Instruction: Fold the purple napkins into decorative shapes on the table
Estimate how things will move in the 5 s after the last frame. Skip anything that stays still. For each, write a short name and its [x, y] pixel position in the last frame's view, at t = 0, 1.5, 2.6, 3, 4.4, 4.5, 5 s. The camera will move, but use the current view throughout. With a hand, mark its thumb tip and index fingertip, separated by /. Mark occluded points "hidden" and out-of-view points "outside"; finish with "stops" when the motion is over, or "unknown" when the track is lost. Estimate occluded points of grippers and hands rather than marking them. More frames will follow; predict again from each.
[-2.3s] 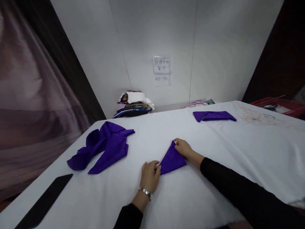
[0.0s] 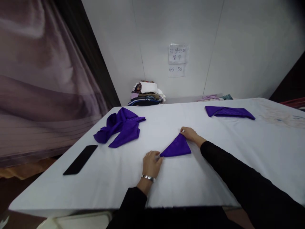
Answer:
triangular folded purple napkin: [178, 148] [175, 146] [174, 150] [171, 150] [172, 147] stops
left hand: [161, 158]/[161, 154] [175, 149]/[171, 139] [179, 151]/[174, 140] [171, 154]/[164, 142] [176, 149]/[168, 139] stops
right hand: [181, 132]/[181, 132] [178, 132]/[180, 132] [170, 142]/[167, 133] unknown

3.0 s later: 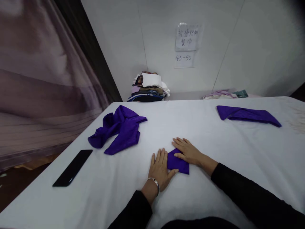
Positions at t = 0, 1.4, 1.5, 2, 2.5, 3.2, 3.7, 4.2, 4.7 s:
triangular folded purple napkin: [175, 162] [177, 158] [178, 156] [179, 156] [177, 159] [174, 148] stops
left hand: [176, 169]/[167, 151] [182, 162]/[172, 147] [182, 162]/[172, 147] [184, 162]/[173, 147] [167, 169]/[171, 154] [165, 150]/[164, 154] [162, 149]/[158, 146] [157, 159]/[158, 154] [154, 158]/[155, 158]

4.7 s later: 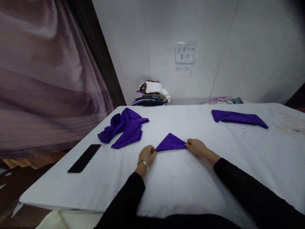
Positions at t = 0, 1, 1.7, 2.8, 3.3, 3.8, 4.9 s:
triangular folded purple napkin: [171, 143] [170, 143] [175, 141] [170, 136] [170, 139] stops
left hand: [154, 152]/[155, 152] [151, 152]/[154, 152] [181, 143]/[177, 135] [176, 144]/[175, 135] [165, 142]/[163, 134] [153, 146]/[156, 143] [173, 143]/[169, 134]
right hand: [186, 144]/[188, 146] [186, 144]/[188, 146] [185, 143]/[189, 144] [174, 147]/[175, 132] [176, 150]/[175, 135] stops

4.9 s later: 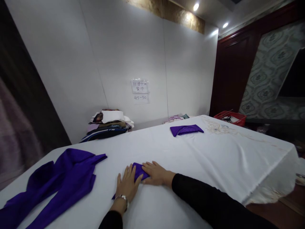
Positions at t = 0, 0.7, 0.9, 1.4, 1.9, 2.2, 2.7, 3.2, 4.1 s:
triangular folded purple napkin: [136, 173] [133, 175] [138, 172] [133, 176] [139, 175] [139, 175] [126, 182] [138, 175] [141, 175]
left hand: [140, 176]/[134, 166] [118, 183]/[119, 172] [140, 174]/[136, 164] [117, 191]/[120, 181] [144, 177]/[139, 167] [143, 178]/[138, 168] [142, 180]/[141, 167] [141, 180]/[136, 169] [143, 179]/[138, 169]
right hand: [142, 184]/[141, 167] [142, 184]/[141, 167] [142, 184]/[141, 166] [143, 184]/[141, 166] [143, 185]/[142, 168] [145, 185]/[143, 169] [130, 183]/[129, 170] [144, 183]/[142, 169] unknown

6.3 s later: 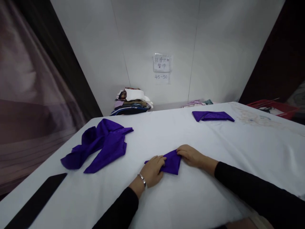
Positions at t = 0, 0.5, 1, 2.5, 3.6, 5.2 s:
triangular folded purple napkin: [171, 163] [170, 167] [169, 165] [167, 163] [182, 161] [206, 149]
left hand: [161, 172]/[168, 167] [170, 169]/[168, 156] [170, 170]/[168, 156] [158, 156]/[158, 154] unknown
right hand: [183, 158]/[176, 157] [171, 164]/[165, 154] [169, 165]/[170, 150] [172, 165]/[172, 148] [186, 159]/[181, 146] [213, 148]/[207, 144]

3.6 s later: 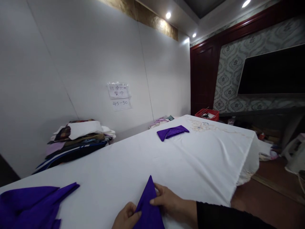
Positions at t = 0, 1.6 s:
triangular folded purple napkin: [148, 209] [172, 175]
right hand: [151, 204]/[146, 185] [176, 172]/[172, 168]

